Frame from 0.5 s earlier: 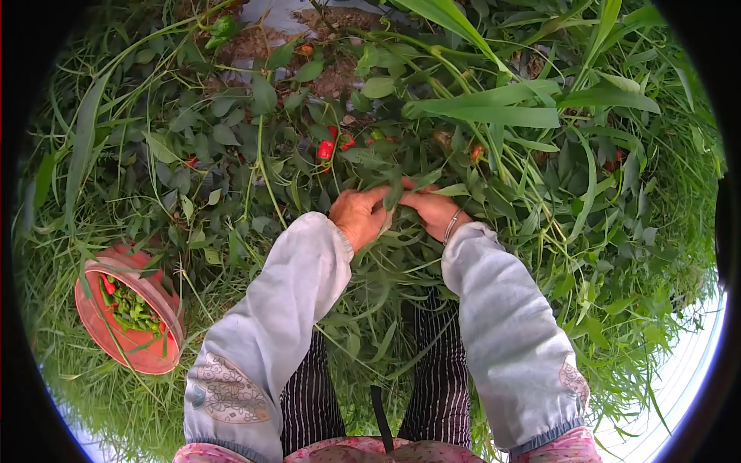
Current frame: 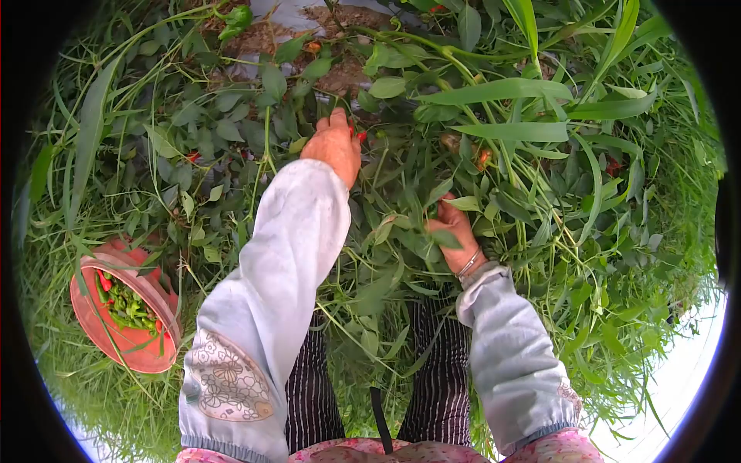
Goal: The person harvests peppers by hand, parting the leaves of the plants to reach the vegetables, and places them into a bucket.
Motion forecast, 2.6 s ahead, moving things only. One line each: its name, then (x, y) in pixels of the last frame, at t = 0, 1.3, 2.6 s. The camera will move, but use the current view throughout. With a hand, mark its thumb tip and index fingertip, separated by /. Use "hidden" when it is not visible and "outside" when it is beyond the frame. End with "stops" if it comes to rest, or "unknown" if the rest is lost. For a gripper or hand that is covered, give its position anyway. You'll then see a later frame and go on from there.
leafy pepper plant branch: (415, 220) (328, 181) (363, 161)
left hand: (352, 139)/(344, 122) (303, 181)/(300, 175) (354, 184)/(358, 170)
right hand: (419, 222)/(425, 189) (336, 185)/(336, 172) (375, 169)/(374, 164)

